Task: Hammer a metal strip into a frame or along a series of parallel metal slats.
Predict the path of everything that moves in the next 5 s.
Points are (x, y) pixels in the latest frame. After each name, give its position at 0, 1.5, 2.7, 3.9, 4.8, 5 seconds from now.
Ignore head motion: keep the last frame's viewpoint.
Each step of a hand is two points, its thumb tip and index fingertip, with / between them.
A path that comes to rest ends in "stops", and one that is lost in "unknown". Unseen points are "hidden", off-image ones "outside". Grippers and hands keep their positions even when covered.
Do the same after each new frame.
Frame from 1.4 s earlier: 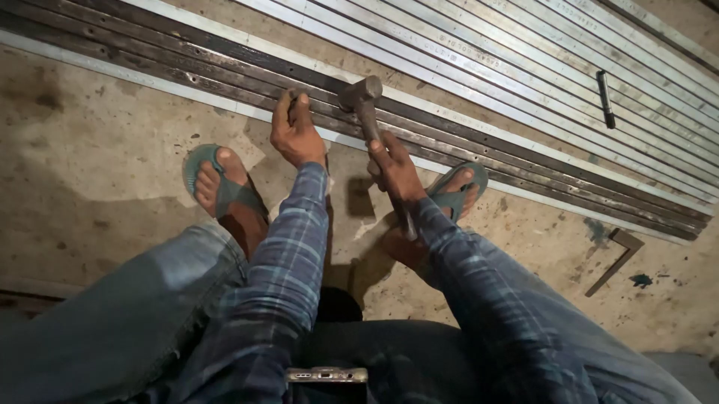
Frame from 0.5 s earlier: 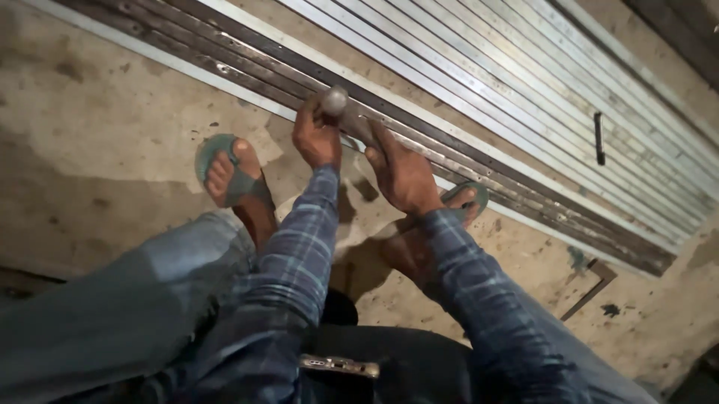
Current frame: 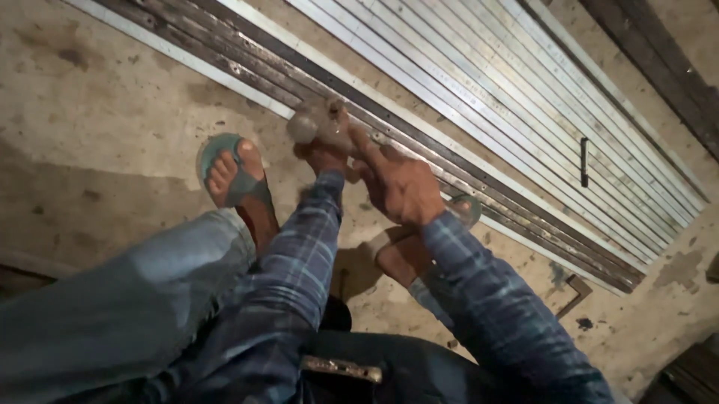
metal hammer: (343, 146) (408, 156) (371, 138) (388, 164) (375, 175) (375, 174)
small metal punch: (334, 111) (333, 107) (333, 116) (313, 102) (324, 100) (324, 99)
left hand: (343, 124)/(331, 113) (345, 104)/(341, 96) (344, 114)/(335, 98) (331, 105)/(327, 92) stops
right hand: (360, 171)/(355, 127) (406, 162)/(401, 149) (375, 161)/(384, 125) (391, 158)/(381, 165) (383, 171)/(365, 163) (383, 171)/(365, 163)

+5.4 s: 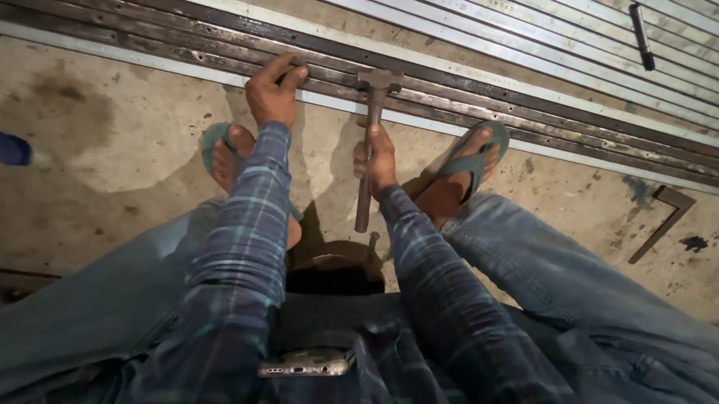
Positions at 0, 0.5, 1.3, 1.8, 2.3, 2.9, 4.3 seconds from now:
metal hammer: (372, 131) (373, 130) (350, 113) (372, 129) (379, 127) stops
right hand: (377, 126)/(359, 123) (376, 125)/(360, 122) (342, 129)/(362, 101) (369, 130)/(363, 128) (379, 129)/(371, 129) (379, 125)/(371, 127) (368, 127)/(374, 139)

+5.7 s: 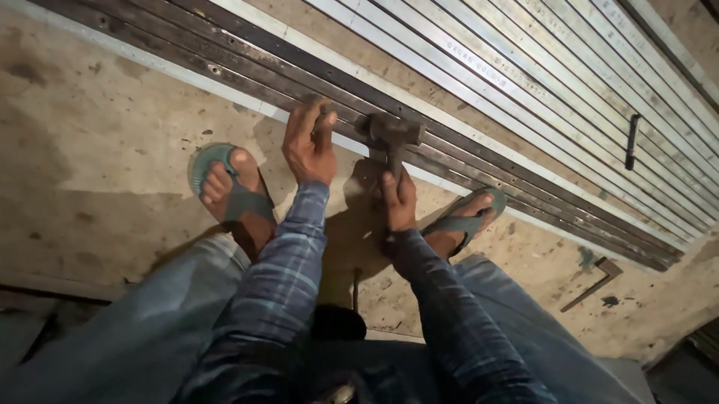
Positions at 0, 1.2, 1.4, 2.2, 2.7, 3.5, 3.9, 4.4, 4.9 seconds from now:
metal hammer: (394, 171) (394, 170) (395, 169) (389, 160) (337, 160) (400, 171) stops
right hand: (387, 174)/(382, 167) (387, 173)/(385, 163) (389, 174)/(388, 163) (382, 172)/(385, 173) (332, 185)/(350, 142) (394, 175)/(392, 176) stops

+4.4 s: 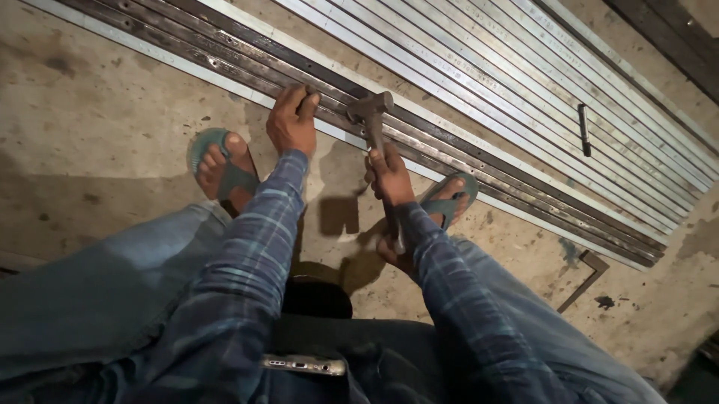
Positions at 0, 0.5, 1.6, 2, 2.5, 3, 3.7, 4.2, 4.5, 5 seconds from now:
metal hammer: (377, 147) (378, 148) (369, 159) (375, 158) (375, 156) (374, 156) (356, 143) (352, 180) (358, 176) (371, 172)
small metal punch: (303, 100) (311, 100) (302, 97) (306, 100) (308, 98) (316, 96) (304, 95) (296, 94) (303, 113) (333, 110)
left hand: (315, 96)/(306, 87) (318, 98)/(312, 85) (313, 98)/(310, 87) (319, 101)/(311, 89) (317, 97)/(315, 89) (320, 101)/(317, 86) (314, 110)/(322, 94) (308, 93)/(310, 88) (307, 109)/(310, 109) (346, 111)/(340, 109)
right hand: (373, 150)/(370, 153) (372, 149)/(370, 157) (365, 157)/(362, 162) (371, 158)/(365, 164) (371, 155)/(367, 163) (371, 157)/(366, 164) (356, 156)/(370, 142) (349, 169)/(346, 184) (345, 173)/(350, 181) (362, 187)/(376, 173)

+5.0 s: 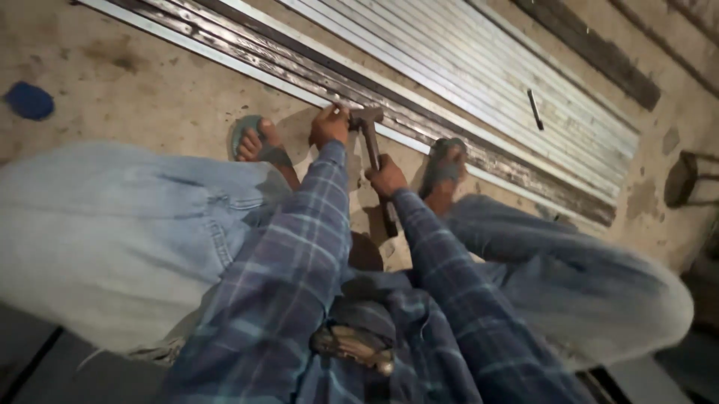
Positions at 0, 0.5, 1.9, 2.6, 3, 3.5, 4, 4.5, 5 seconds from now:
metal hammer: (373, 159) (355, 168) (361, 162) stops
small metal punch: (336, 111) (299, 109) (311, 102) (312, 99) (310, 100) (311, 101) (315, 100) (314, 100) (322, 101)
left hand: (347, 111)/(342, 111) (310, 110)/(302, 104) (323, 101)/(314, 94) (321, 98)/(312, 92) (322, 99)/(312, 90) (320, 100)/(312, 92) (320, 101)/(313, 91) (320, 101)/(312, 92) (324, 102)/(320, 92)
right hand: (367, 171)/(377, 161) (344, 174)/(353, 176) (354, 162)/(355, 173) (349, 166)/(355, 176) stops

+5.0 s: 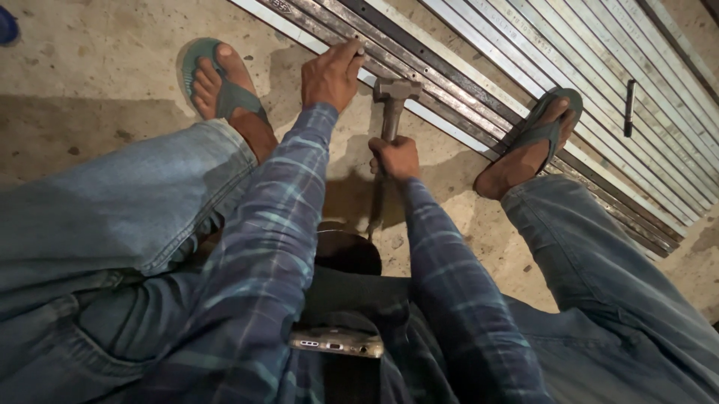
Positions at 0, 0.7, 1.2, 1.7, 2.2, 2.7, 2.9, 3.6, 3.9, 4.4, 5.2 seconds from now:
metal hammer: (388, 135) (415, 107) (403, 123) (394, 145) (396, 146) (396, 143) (399, 129) (402, 133) (394, 152) (396, 148) (397, 147)
small metal punch: (357, 53) (363, 58) (340, 42) (342, 48) (346, 49) (361, 57) (366, 58) (336, 36) (341, 51) (350, 51) (361, 60)
left hand: (360, 55)/(357, 40) (363, 62)/(363, 49) (355, 49)/(350, 39) (354, 53)/(350, 39) (359, 55)/(353, 39) (366, 59)/(363, 45) (368, 61)/(368, 43) (351, 44)/(348, 40) (356, 55)/(352, 43) (361, 53)/(357, 38) (366, 58)/(368, 43)
right hand: (374, 142)/(378, 154) (395, 112)/(408, 119) (392, 123)/(392, 133) (379, 139)/(380, 152) (379, 143)/(382, 155) (379, 142)/(379, 152) (393, 130)/(391, 148) (403, 130)/(395, 148) (390, 143)/(384, 158) stops

